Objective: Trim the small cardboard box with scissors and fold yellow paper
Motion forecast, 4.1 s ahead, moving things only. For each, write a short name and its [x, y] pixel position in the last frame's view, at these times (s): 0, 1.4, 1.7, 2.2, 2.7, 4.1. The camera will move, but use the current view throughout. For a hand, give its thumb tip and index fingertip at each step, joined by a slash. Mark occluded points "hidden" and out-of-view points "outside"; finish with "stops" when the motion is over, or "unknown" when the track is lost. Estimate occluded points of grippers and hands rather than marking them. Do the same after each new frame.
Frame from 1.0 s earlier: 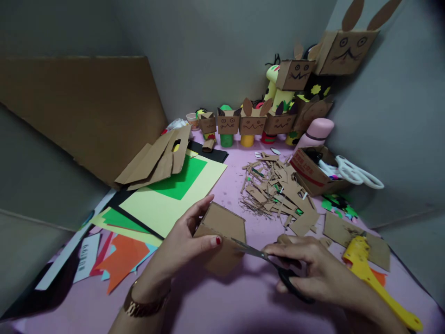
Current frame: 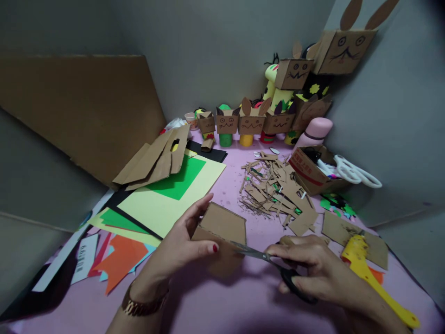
left hand: [222, 244]/[214, 197] [228, 248]/[217, 198] [229, 247]/[218, 198] [229, 250]/[220, 200] stops
right hand: [277, 288]/[268, 271] [270, 288]/[263, 265] [269, 291]/[262, 264] [270, 298]/[268, 272] [270, 288]/[262, 262] [268, 288]/[261, 262]

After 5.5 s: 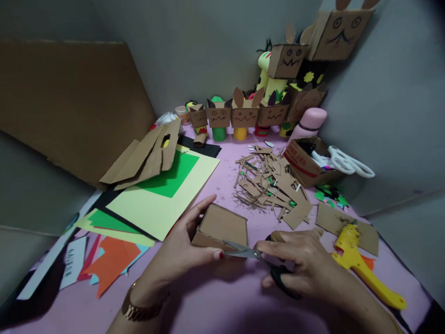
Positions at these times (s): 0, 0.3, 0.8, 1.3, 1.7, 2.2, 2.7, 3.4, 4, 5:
small cardboard box: [222, 239] [224, 240] [225, 240] [227, 241] [227, 241] [228, 241] [227, 241] [228, 239] [219, 215] [222, 217]
black-handled scissors: [265, 258] [266, 258] [267, 259] [265, 258] [265, 258] [265, 258] [264, 257] [263, 255] [260, 222] [260, 227]
left hand: [226, 252]/[215, 198] [228, 250]/[217, 199] [229, 252]/[218, 199] [229, 255]/[219, 201] [229, 256]/[219, 201] [231, 256]/[221, 202] [229, 256]/[220, 201] [230, 255]/[220, 202] [216, 228]/[211, 214] [221, 230]/[199, 211]
right hand: [260, 280]/[255, 256] [262, 278]/[257, 257] [262, 281]/[258, 257] [261, 279]/[257, 257] [261, 280]/[258, 259] [261, 281]/[259, 259] [260, 278]/[256, 255] [260, 273]/[257, 258] [257, 232]/[255, 211] [247, 227]/[248, 208]

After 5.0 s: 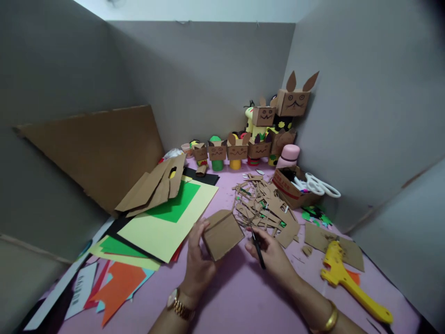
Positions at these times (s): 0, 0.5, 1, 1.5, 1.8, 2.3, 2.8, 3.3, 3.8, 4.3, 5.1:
small cardboard box: [222, 235] [208, 235] [219, 235] [225, 237] [224, 231] [219, 234] [234, 243] [228, 234] [215, 234] [227, 241] [226, 246]
black-handled scissors: [256, 245] [253, 251] [255, 290] [255, 294] stops
left hand: [222, 248]/[204, 228] [207, 251]/[206, 258] [221, 245]/[200, 217] [223, 247]/[208, 215] [219, 239]/[213, 220] [229, 249]/[196, 218] [228, 259]/[213, 215] [232, 251]/[212, 221] [207, 247]/[196, 210] [228, 255]/[208, 224] [227, 255]/[207, 235]
right hand: [245, 245]/[245, 229] [256, 261]/[248, 241] [276, 320]/[249, 289] [235, 254]/[244, 213] [231, 248]/[241, 215] [227, 259]/[237, 224] [240, 270]/[242, 216] [228, 260]/[249, 219] [231, 262]/[235, 226] [247, 236]/[238, 232] [240, 244]/[236, 230]

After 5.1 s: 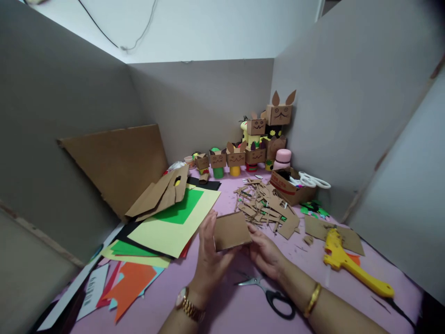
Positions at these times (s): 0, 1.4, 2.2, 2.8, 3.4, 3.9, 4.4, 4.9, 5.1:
small cardboard box: [232, 232] [219, 228] [229, 228] [231, 237] [236, 231] [237, 226] [220, 233] [228, 229] [228, 229]
left hand: [233, 241]/[215, 216] [228, 241]/[199, 212] [227, 241]/[212, 217] [237, 261]/[207, 218] [231, 247]/[223, 223] [226, 242]/[217, 221] [206, 233]/[200, 218] [218, 240]/[218, 217] [222, 241]/[220, 219]
right hand: [244, 231]/[240, 221] [234, 248]/[238, 218] [237, 246]/[242, 212] [247, 230]/[238, 220] [238, 248]/[250, 208] [244, 237]/[254, 204] [246, 233]/[245, 216] [237, 245]/[240, 212] [237, 245]/[240, 213]

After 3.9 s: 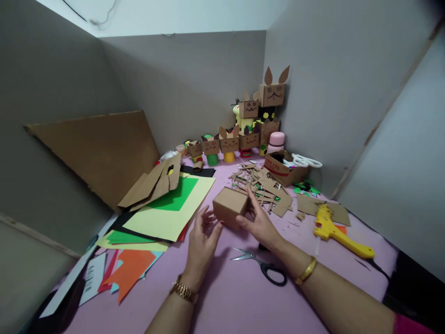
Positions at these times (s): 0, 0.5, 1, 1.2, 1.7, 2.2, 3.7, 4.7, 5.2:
small cardboard box: [231, 208] [215, 216] [222, 211] [222, 212] [227, 212] [225, 211] [228, 212] [231, 211] [227, 208]
left hand: [221, 224]/[211, 205] [200, 216]/[193, 203] [213, 223]/[212, 201] [217, 223]/[214, 203] [210, 215]/[212, 204] [208, 215]/[203, 201] [210, 226]/[206, 201] [222, 226]/[204, 204] [216, 221]/[213, 207]
right hand: [237, 218]/[247, 187] [240, 213]/[239, 198] [231, 225]/[233, 196] [231, 226]/[234, 196] [239, 210]/[234, 202] [237, 214]/[234, 198] [237, 220]/[241, 190] [243, 213]/[241, 190] [236, 221]/[237, 188]

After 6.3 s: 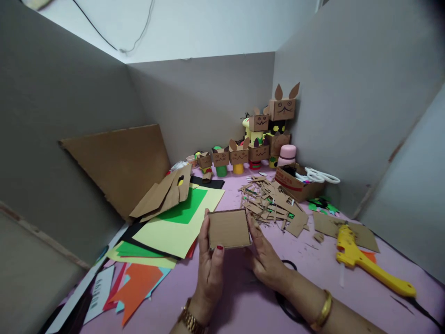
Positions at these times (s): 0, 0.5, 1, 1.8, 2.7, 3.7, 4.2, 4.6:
black-handled scissors: [280, 289] [280, 289] [280, 289] [277, 292] [280, 292] [279, 294] [279, 292] [284, 279]
pale yellow paper sheet: [181, 223] [181, 223] [181, 223] [181, 223] [181, 223] [181, 223] [173, 219] [172, 213]
left hand: [217, 242]/[206, 217] [219, 228]/[211, 214] [215, 233]/[204, 215] [207, 245]/[201, 226] [222, 295]/[220, 271] [221, 295]/[223, 275] [177, 236]/[173, 232] [157, 240]/[167, 240]
right hand: [244, 249]/[248, 216] [242, 247]/[240, 215] [240, 228]/[246, 205] [285, 313]/[271, 283] [286, 303]/[275, 277] [288, 305]/[275, 282] [285, 306]/[275, 284] [290, 294]/[284, 273]

